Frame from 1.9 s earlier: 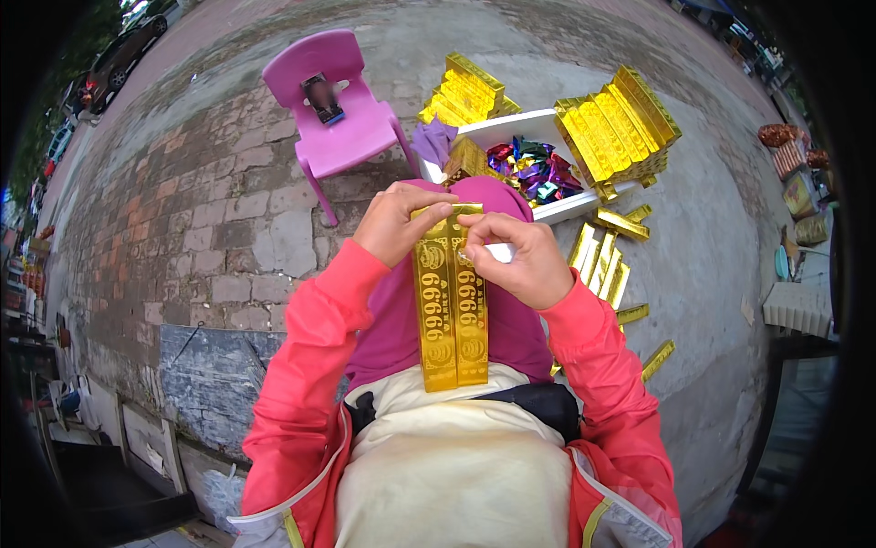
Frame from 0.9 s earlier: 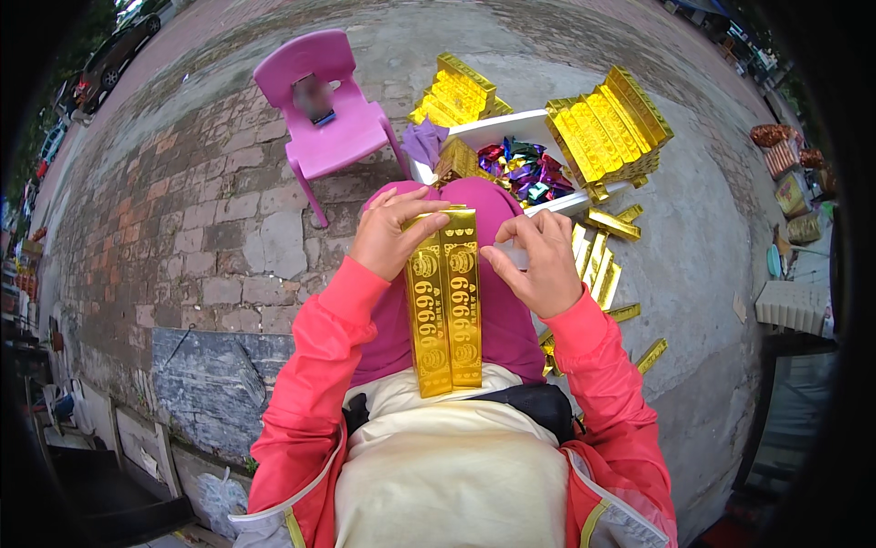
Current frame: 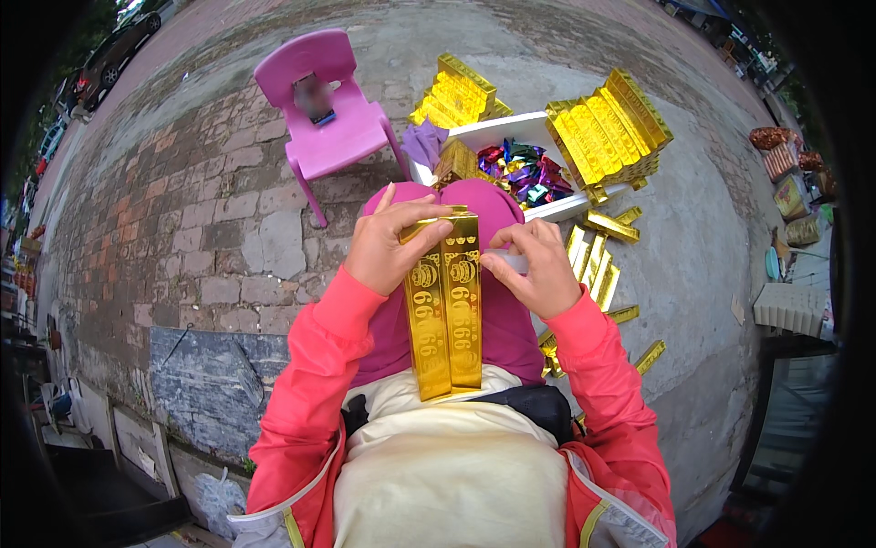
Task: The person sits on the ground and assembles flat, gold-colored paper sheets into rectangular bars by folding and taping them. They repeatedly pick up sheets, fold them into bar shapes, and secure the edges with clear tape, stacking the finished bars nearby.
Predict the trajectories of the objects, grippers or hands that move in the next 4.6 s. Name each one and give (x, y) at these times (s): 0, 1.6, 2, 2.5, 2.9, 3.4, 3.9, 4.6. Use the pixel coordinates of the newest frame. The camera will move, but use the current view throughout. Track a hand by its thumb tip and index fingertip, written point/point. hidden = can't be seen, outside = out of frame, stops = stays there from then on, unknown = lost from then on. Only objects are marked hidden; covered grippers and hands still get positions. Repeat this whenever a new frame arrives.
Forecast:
clear tape roll: (509, 262) (518, 272) (475, 274) (486, 280) (505, 282) (480, 286) (472, 288) (434, 283)
bundle of gold paper bars: (445, 307) (445, 304) (405, 328) (412, 339) (414, 342) (414, 340) (412, 335) (398, 329)
left hand: (445, 229)/(446, 210) (455, 291)/(425, 224) (379, 283)/(406, 247) (388, 294)/(415, 253) (392, 302)/(417, 258) (386, 301)/(415, 258) (341, 253)/(418, 242) (385, 282)/(383, 233)
right hand: (485, 263)/(497, 243) (483, 279)/(474, 242) (472, 278)/(464, 250) (483, 295)/(449, 297) (499, 300)/(465, 289) (479, 301)/(441, 284) (468, 304)/(429, 279) (442, 301)/(411, 252)

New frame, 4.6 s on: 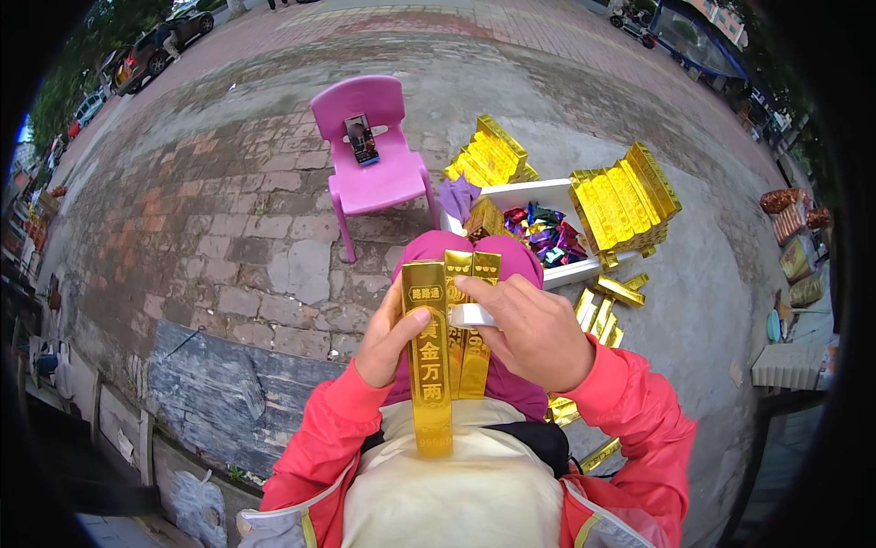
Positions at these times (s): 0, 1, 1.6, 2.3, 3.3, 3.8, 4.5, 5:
clear tape roll: (474, 315) (473, 310) (527, 335) (483, 301) (429, 334) (404, 362) (400, 359) (368, 259)
bundle of gold paper bars: (428, 356) (434, 352) (456, 356) (435, 343) (438, 370) (416, 361) (417, 361) (400, 281)
left hand: (426, 313)/(424, 272) (387, 306)/(455, 301) (438, 336)/(466, 304) (391, 287)/(445, 287) (421, 322)/(451, 301) (403, 310)/(443, 306) (398, 309)/(443, 313) (387, 302)/(411, 275)
right hand: (476, 332)/(460, 287) (469, 328)/(492, 295) (516, 343)/(545, 316) (487, 314)/(501, 277) (443, 350)/(424, 315) (470, 289)/(457, 259) (398, 282)/(392, 261) (445, 247)/(469, 193)

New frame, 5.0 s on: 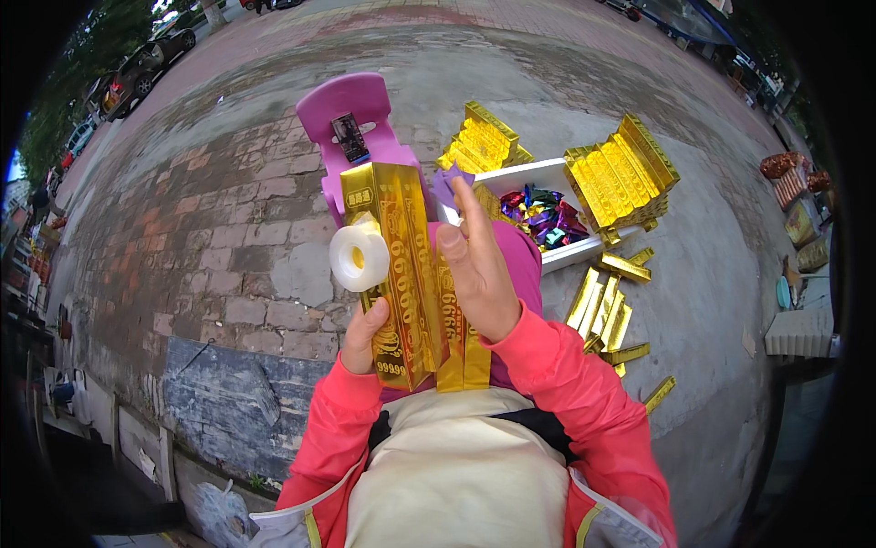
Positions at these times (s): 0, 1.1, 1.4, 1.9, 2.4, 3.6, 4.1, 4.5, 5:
clear tape roll: (359, 258) (333, 272) (336, 279) (369, 281) (400, 290) (436, 341) (434, 337) (433, 335) (435, 344)
bundle of gold paper bars: (393, 277) (371, 292) (369, 296) (410, 303) (417, 315) (446, 348) (444, 349) (443, 350) (445, 356)
gold paper bar: (450, 322) (450, 322) (431, 319) (479, 309) (434, 324) (480, 350) (483, 350) (475, 348) (476, 355)
left hand: (380, 299)/(404, 270) (349, 304)/(377, 285) (356, 309)/(375, 286) (379, 321)/(418, 301) (416, 332)/(455, 313) (469, 392)/(456, 337) (466, 388)/(453, 335) (465, 384)/(449, 334) (466, 395)/(447, 339)
right hand: (428, 240)/(453, 182) (462, 238)/(468, 217) (431, 279)/(442, 246) (517, 211)/(499, 194) (483, 216)/(470, 201) (485, 284)/(488, 255) (476, 262)/(460, 248) (477, 255)/(457, 252) (486, 257)/(461, 256)

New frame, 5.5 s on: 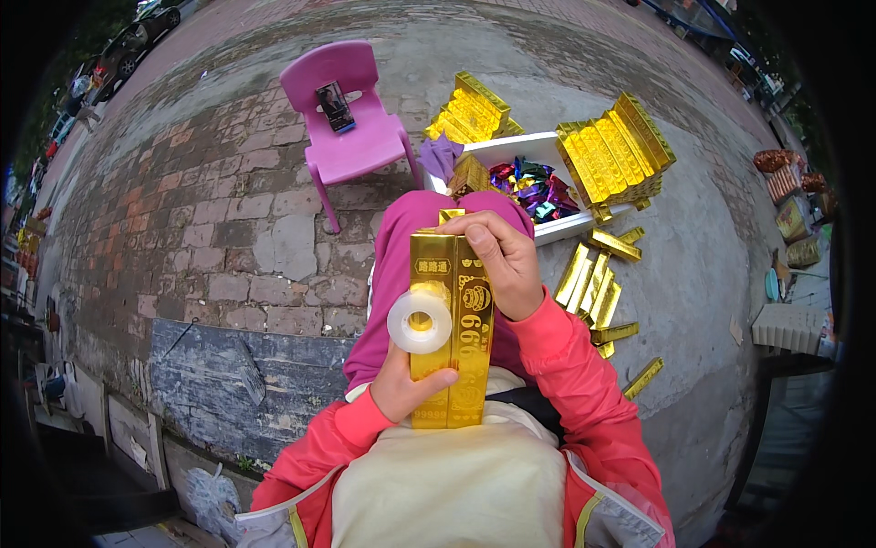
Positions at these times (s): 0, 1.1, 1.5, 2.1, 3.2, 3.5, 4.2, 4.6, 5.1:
clear tape roll: (419, 322) (407, 329) (414, 339) (518, 299) (485, 290) (483, 292) (477, 299) (400, 273) (381, 236)
bundle of gold paper bars: (431, 333) (418, 341) (418, 343) (419, 343) (413, 338) (412, 338) (393, 344) (420, 248) (410, 265)
gold paper bar: (471, 333) (456, 337) (458, 337) (459, 340) (452, 335) (453, 335) (435, 340) (467, 219) (452, 246)
left hand: (451, 378)/(432, 319) (466, 233)/(481, 250) (477, 236)/(481, 272) (478, 239)/(474, 276) (457, 228)/(467, 259) (456, 232)/(467, 260) (425, 255)/(449, 267) (349, 231)/(406, 195) (437, 292)/(435, 231)
right hand: (473, 229)/(448, 232) (447, 266)/(466, 235) (423, 369)/(409, 334) (493, 305)/(510, 280) (448, 298)/(485, 225) (424, 291)/(466, 197) (464, 352)/(418, 312) (441, 299)/(495, 205) (452, 285)/(479, 224)

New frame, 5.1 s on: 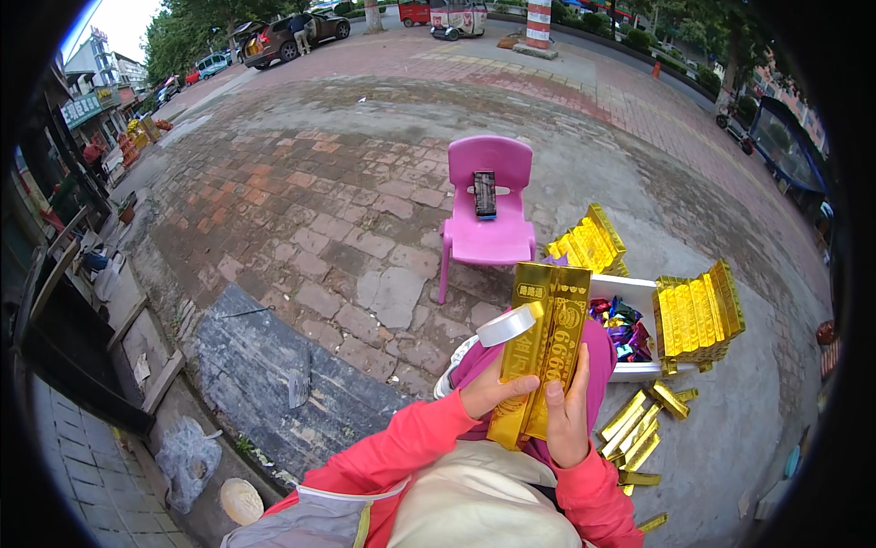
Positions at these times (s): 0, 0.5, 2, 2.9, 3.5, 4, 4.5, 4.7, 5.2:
clear tape roll: (508, 325) (524, 337) (490, 373) (461, 381) (456, 376) (440, 340) (463, 355) (475, 355) (473, 366)
bundle of gold paper bars: (521, 356) (509, 370) (498, 402) (487, 405) (486, 405) (471, 373) (481, 377) (488, 382) (488, 390)
gold paper bar: (558, 353) (545, 369) (534, 407) (536, 406) (534, 407) (515, 379) (519, 382) (522, 391) (516, 390)
gold paper bar: hidden hidden (561, 349) (614, 363) (579, 408) (565, 404) (565, 414) (556, 408) (539, 411)
left hand: (537, 384)/(547, 337) (520, 389)/(527, 346) (503, 427)/(510, 380) (489, 433)/(510, 402) (483, 431)/(504, 399) (473, 393)/(490, 372) (485, 397)/(491, 364) (493, 401)/(500, 370) (495, 411)/(501, 379)
right hand: (550, 382)/(582, 344) (533, 390)/(555, 357) (558, 353)/(580, 328) (628, 357)/(629, 336) (599, 382)/(571, 373) (582, 375)/(547, 364) (576, 387)/(543, 371) (572, 383)/(543, 363) (566, 383)/(544, 374)

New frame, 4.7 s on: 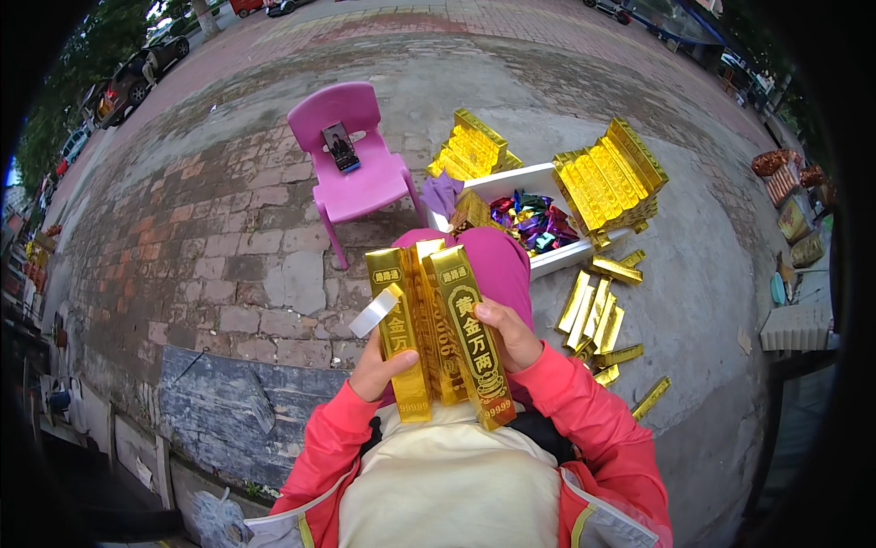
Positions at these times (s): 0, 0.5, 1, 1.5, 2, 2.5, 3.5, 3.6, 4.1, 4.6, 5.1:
clear tape roll: (374, 314) (378, 324) (387, 329) (421, 334) (418, 365) (417, 305) (413, 362) (402, 362) (368, 343) (341, 329) (353, 344)
bundle of gold paper bars: (400, 334) (404, 342) (407, 343) (418, 341) (423, 343) (425, 328) (414, 346) (408, 346) (391, 348) (384, 347) (391, 352)
gold paper bar: (472, 338) (460, 345) (452, 336) (458, 338) (464, 341) (461, 328) (454, 340) (446, 342) (424, 341) (411, 336) (421, 343)
left hand: (410, 353)/(409, 316) (419, 361)/(415, 324) (425, 363)/(416, 323) (443, 375)/(415, 315) (448, 396)/(418, 322) (443, 358)/(442, 308) (352, 285)/(380, 246) (380, 280)/(412, 238) (390, 273)/(411, 254) (364, 260)/(386, 256) (385, 272)/(405, 257)
right hand: (476, 306)/(442, 295) (476, 306)/(453, 304) (459, 324)/(459, 298) (453, 338)/(465, 304) (444, 361)/(471, 296) (438, 350)/(463, 280) (434, 386)/(450, 307) (429, 385)/(449, 307) (432, 416)/(454, 340) (456, 407)/(446, 365) (460, 420)/(457, 370)

